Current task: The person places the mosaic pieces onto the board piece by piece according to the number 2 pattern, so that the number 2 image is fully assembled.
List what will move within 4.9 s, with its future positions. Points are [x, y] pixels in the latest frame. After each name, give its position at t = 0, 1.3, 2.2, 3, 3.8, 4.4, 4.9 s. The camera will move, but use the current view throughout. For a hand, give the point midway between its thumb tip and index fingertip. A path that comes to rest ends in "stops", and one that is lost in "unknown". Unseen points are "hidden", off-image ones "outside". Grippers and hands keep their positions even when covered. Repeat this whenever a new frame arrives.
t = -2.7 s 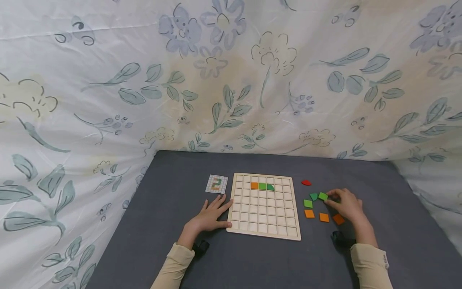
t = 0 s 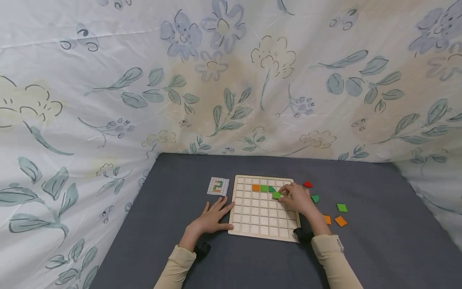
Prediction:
right hand: [281, 197] [277, 197] [283, 195] [298, 195] [314, 199] [320, 200] [319, 201]

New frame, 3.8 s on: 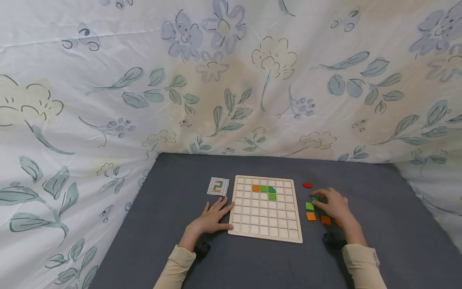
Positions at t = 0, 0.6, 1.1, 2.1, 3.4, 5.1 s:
dark green quarter-circle tile: [315, 198] [316, 198] [316, 199] [315, 197] [292, 197] [272, 202]
right hand: [314, 200] [320, 201] [318, 201] [318, 200] [294, 199] [274, 204]

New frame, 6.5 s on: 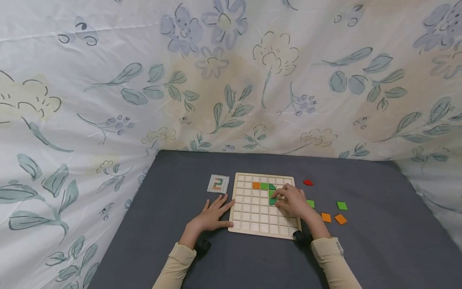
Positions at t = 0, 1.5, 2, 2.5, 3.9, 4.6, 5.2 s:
light green square tile: [310, 204] [310, 204] [310, 204] [310, 203] [303, 200] [299, 200] [290, 201]
right hand: [275, 203] [302, 198] [308, 202] [314, 204] [307, 202] [303, 203] [294, 203]

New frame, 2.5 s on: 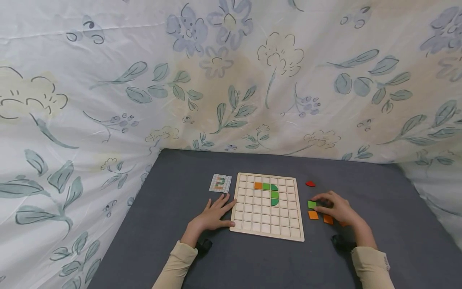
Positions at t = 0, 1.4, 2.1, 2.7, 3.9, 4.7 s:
light green square tile: [312, 205] [305, 201] [301, 202] [292, 202] [271, 198] [267, 200]
right hand: [316, 205] [309, 204] [305, 204] [296, 204] [275, 201] [270, 203]

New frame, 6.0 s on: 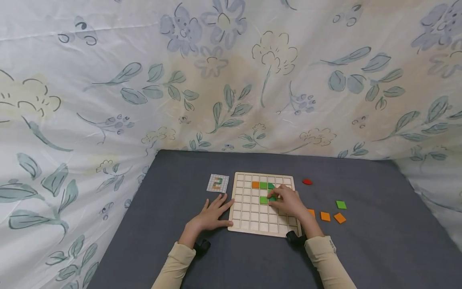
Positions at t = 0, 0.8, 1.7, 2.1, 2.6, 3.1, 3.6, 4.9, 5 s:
right hand: [269, 202] [281, 194] [296, 188] [302, 184] [308, 182] [311, 183] [312, 183] [310, 187] [310, 187]

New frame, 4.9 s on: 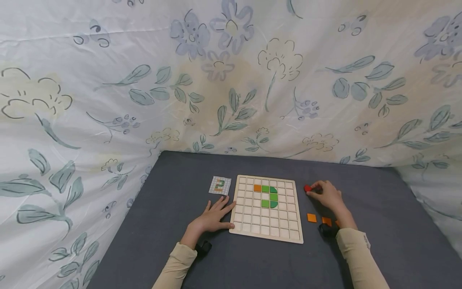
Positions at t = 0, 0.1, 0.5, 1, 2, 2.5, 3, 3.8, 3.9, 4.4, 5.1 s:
red quarter-circle tile: [308, 189] [307, 188] [303, 187] [296, 186] [285, 187] [279, 190] [274, 193] [266, 197] [266, 198] [263, 201] [261, 203]
right hand: [312, 192] [311, 191] [307, 190] [301, 191] [289, 192] [282, 195] [277, 198] [269, 202] [268, 203] [266, 206] [265, 208]

